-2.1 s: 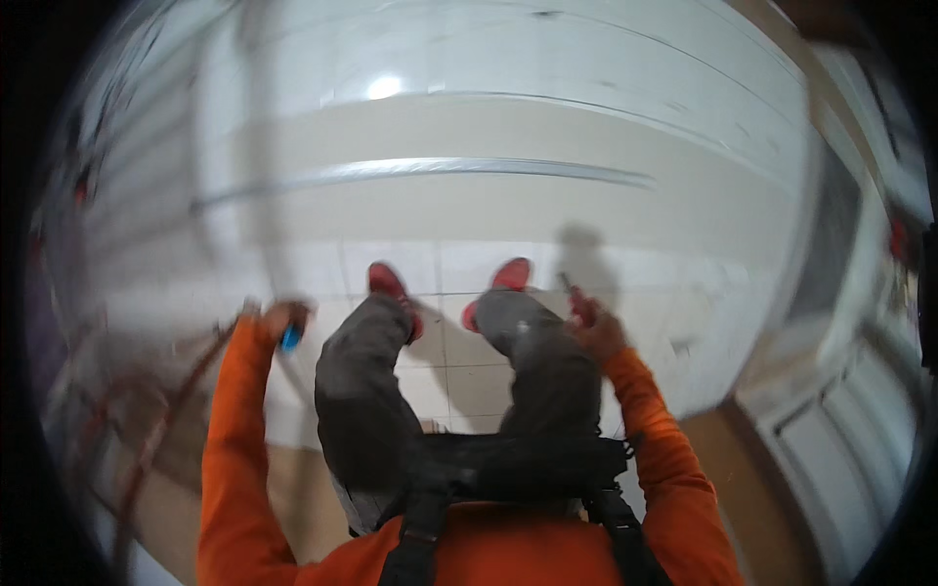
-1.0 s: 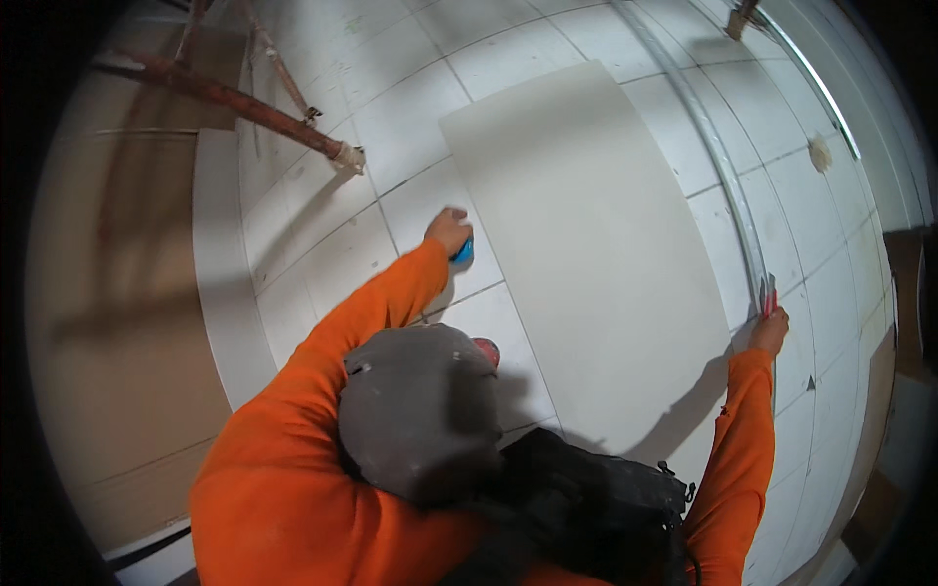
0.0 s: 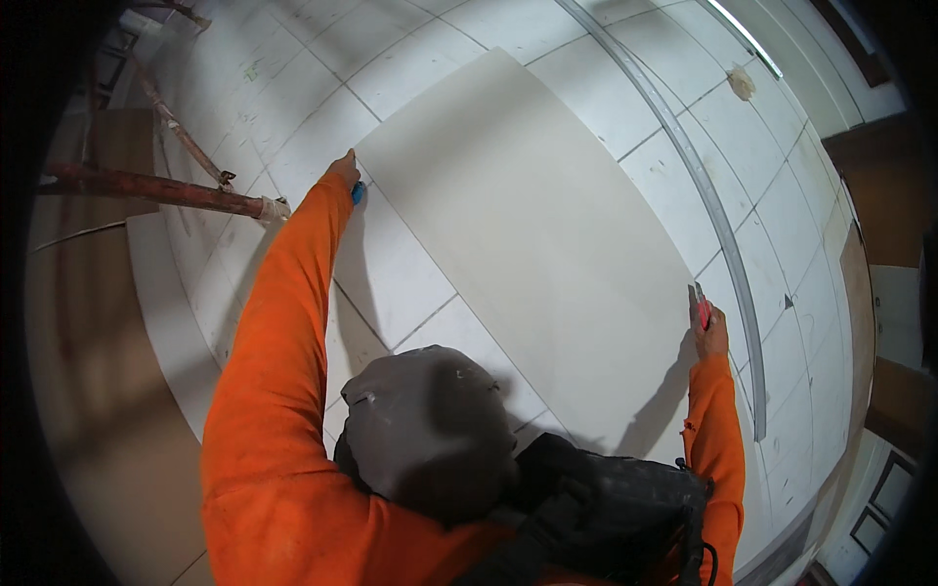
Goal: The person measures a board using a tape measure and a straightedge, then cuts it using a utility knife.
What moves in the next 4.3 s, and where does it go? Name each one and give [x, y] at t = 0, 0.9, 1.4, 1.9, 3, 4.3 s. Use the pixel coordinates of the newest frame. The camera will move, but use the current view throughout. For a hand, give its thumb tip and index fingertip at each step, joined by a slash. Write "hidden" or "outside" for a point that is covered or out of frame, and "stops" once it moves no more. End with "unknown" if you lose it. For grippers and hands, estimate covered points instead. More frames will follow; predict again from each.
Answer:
blue tape measure: [358, 192] hidden hidden [520, 339] [534, 284] [519, 76]
red utility knife: [702, 311] [690, 318] [683, 323] [610, 288] [552, 289] [528, 80]
left hand: [365, 172]/[367, 156] [480, 85]/[481, 52] [478, 73]/[483, 55] [554, 289]/[550, 291] [526, 289]/[526, 291] [456, 164]/[451, 142]

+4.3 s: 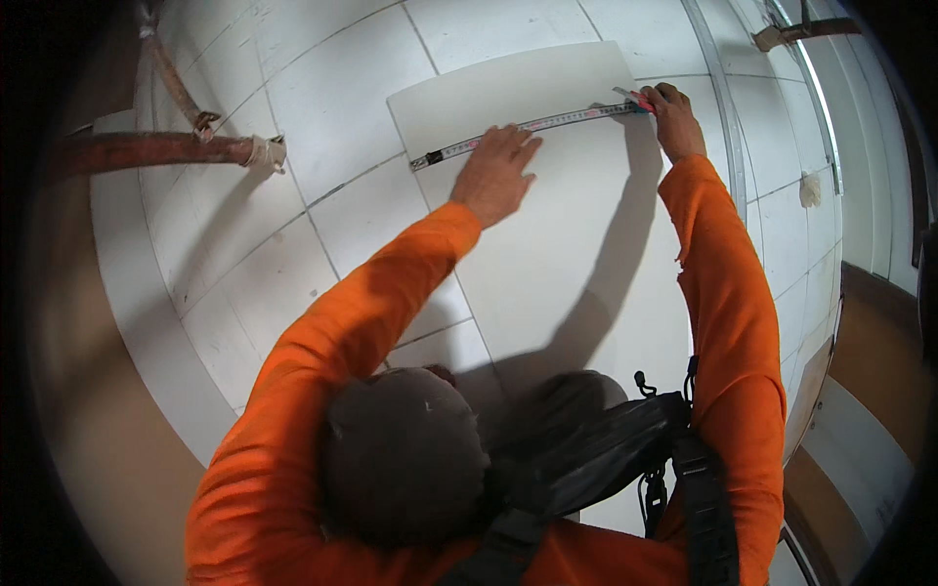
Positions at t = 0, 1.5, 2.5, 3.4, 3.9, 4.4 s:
blue tape measure: [645, 104] [645, 102] [645, 103] [643, 171] [614, 406] outside
red utility knife: [642, 103] [549, 153] [545, 146] [624, 171] [613, 401] outside
left hand: [531, 171]/[537, 142] [526, 159]/[530, 131] [527, 161]/[528, 130] [528, 162]/[531, 135] [599, 323]/[628, 321] [556, 580]/[548, 573]
right hand: [661, 109]/[645, 90] [552, 168]/[553, 148] [549, 166]/[555, 152] [653, 183]/[649, 168] [618, 422]/[616, 408] outside

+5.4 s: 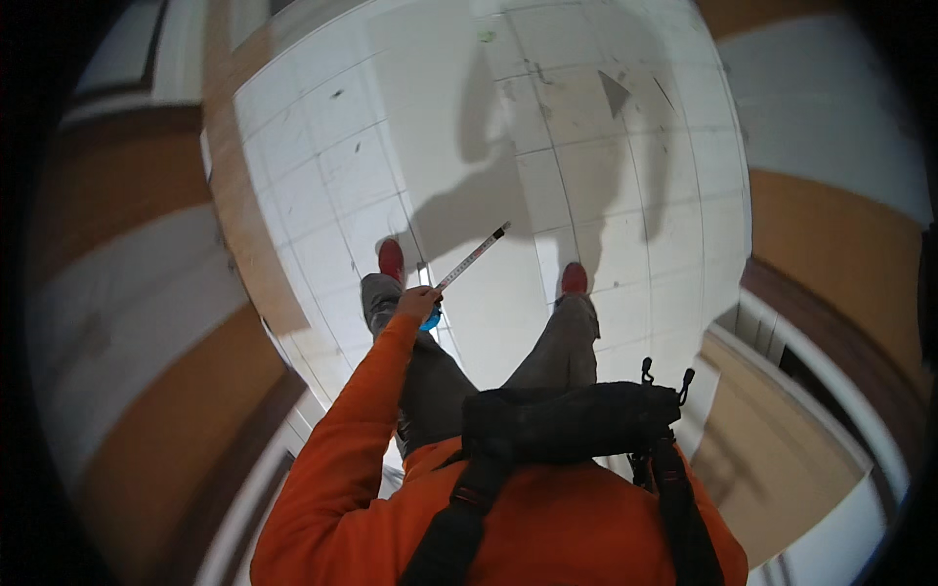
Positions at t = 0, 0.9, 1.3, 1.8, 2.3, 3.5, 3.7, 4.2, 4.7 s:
blue tape measure: [429, 318] [449, 277] [491, 299] [478, 312] [473, 308] stops
red utility knife: hidden [442, 342] [453, 357] [503, 325] [516, 318] [514, 301] stops
left hand: [441, 292]/[442, 299] [465, 269]/[460, 277] [504, 288]/[501, 293] [490, 298]/[483, 302] stops
right hand: [645, 397]/[643, 401] [436, 346]/[434, 348] [447, 356]/[444, 357] [499, 326]/[503, 326] [511, 318]/[515, 318] [513, 306]/[518, 301] stops

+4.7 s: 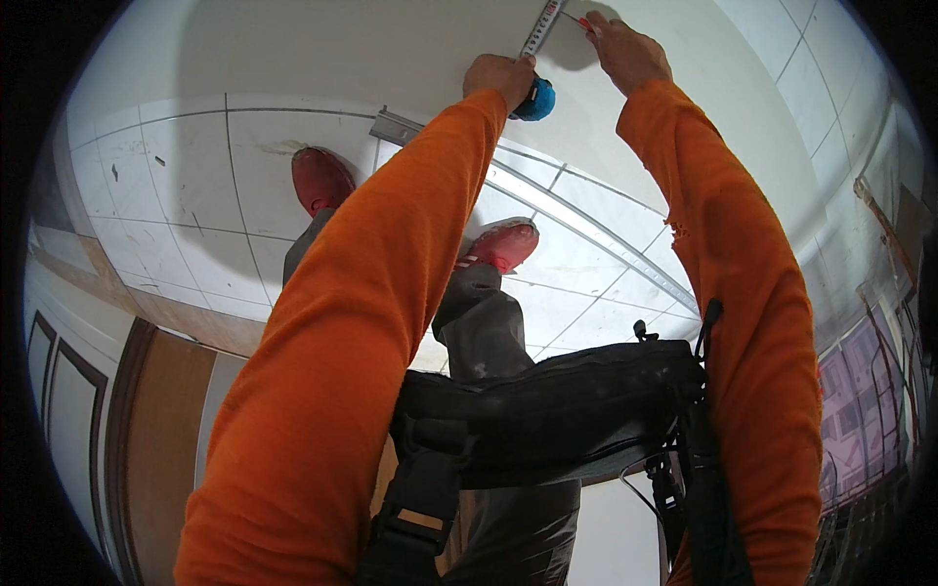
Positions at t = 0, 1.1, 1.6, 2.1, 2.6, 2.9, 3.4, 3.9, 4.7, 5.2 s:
blue tape measure: [536, 98] [454, 54] [207, 210] [99, 234] [81, 161] [99, 116] [108, 94] [116, 94] stops
red utility knife: [585, 25] [590, 322] [566, 417] [391, 415] [148, 212] [117, 154] [116, 102] [115, 62] hidden hidden
left hand: [527, 61]/[524, 79] outside/[493, 15] [185, 174]/[203, 176] [83, 205]/[95, 212] unknown
right hand: [593, 32]/[593, 21] [588, 320]/[595, 320] [544, 417]/[552, 418] [363, 403]/[380, 409] [145, 226]/[156, 236] [115, 161]/[121, 168] [112, 111]/[119, 114] [109, 70]/[122, 56] unknown

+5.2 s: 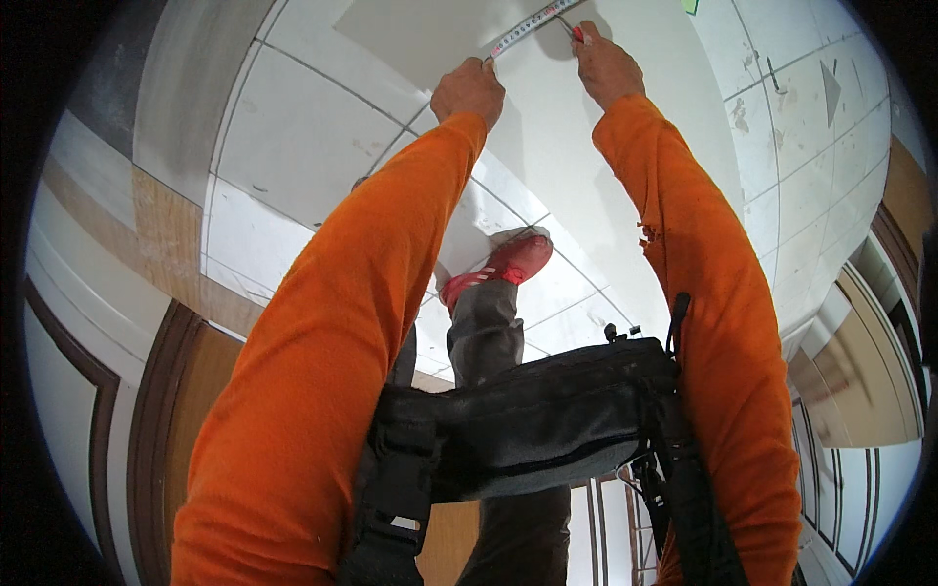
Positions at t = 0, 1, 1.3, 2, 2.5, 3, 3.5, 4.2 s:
blue tape measure: [481, 116] [481, 120] [470, 108] [339, 400] hidden hidden hidden hidden
red utility knife: [576, 32] [573, 36] [571, 30] [564, 415] [553, 509] hidden hidden hidden
left hand: [490, 62]/[480, 78] [486, 63]/[477, 77] [484, 50]/[479, 69] [348, 364]/[323, 326] [411, 547]/[390, 535] [495, 571]/[482, 564] [585, 562]/[579, 556] [710, 543]/[708, 537]
right hand: [577, 42]/[584, 37] [579, 45]/[584, 40] [581, 37]/[590, 35] [556, 416]/[551, 413] [547, 508]/[540, 510] [545, 532]/[543, 530] [582, 537]/[576, 532] [576, 524]/[569, 521]

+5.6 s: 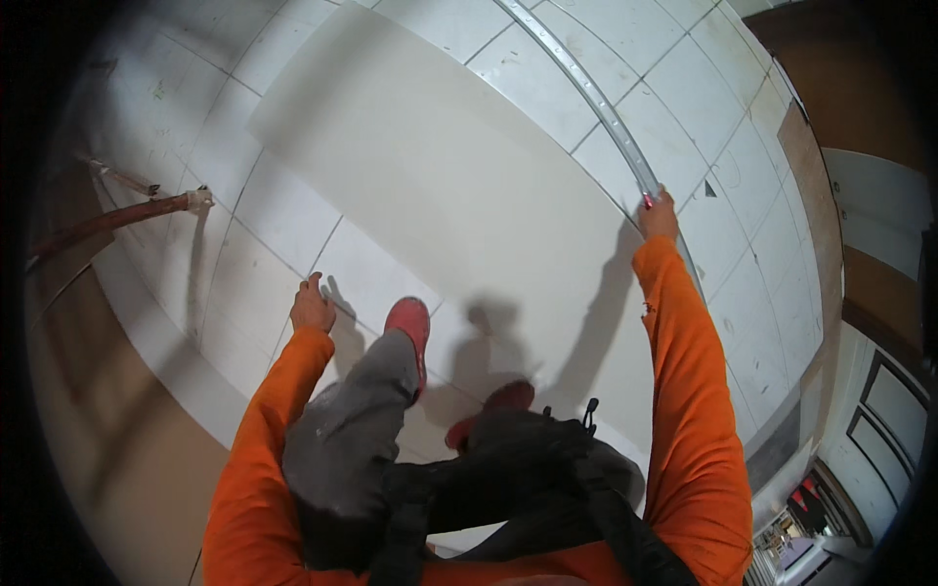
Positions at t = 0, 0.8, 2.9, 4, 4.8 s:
red utility knife: [648, 199] [616, 298] [601, 360] [602, 367] [608, 369]
long metal straightedge: [613, 125] [520, 127] [458, 246] [436, 229] [449, 226]
left hand: [321, 306]/[314, 282] [366, 140]/[379, 143] [315, 108]/[311, 120] [337, 130]/[311, 133] [348, 129]/[315, 130]
right hand: [643, 201]/[661, 184] [599, 303]/[608, 285] [592, 352]/[613, 342] [600, 362]/[615, 350] [607, 364]/[621, 353]

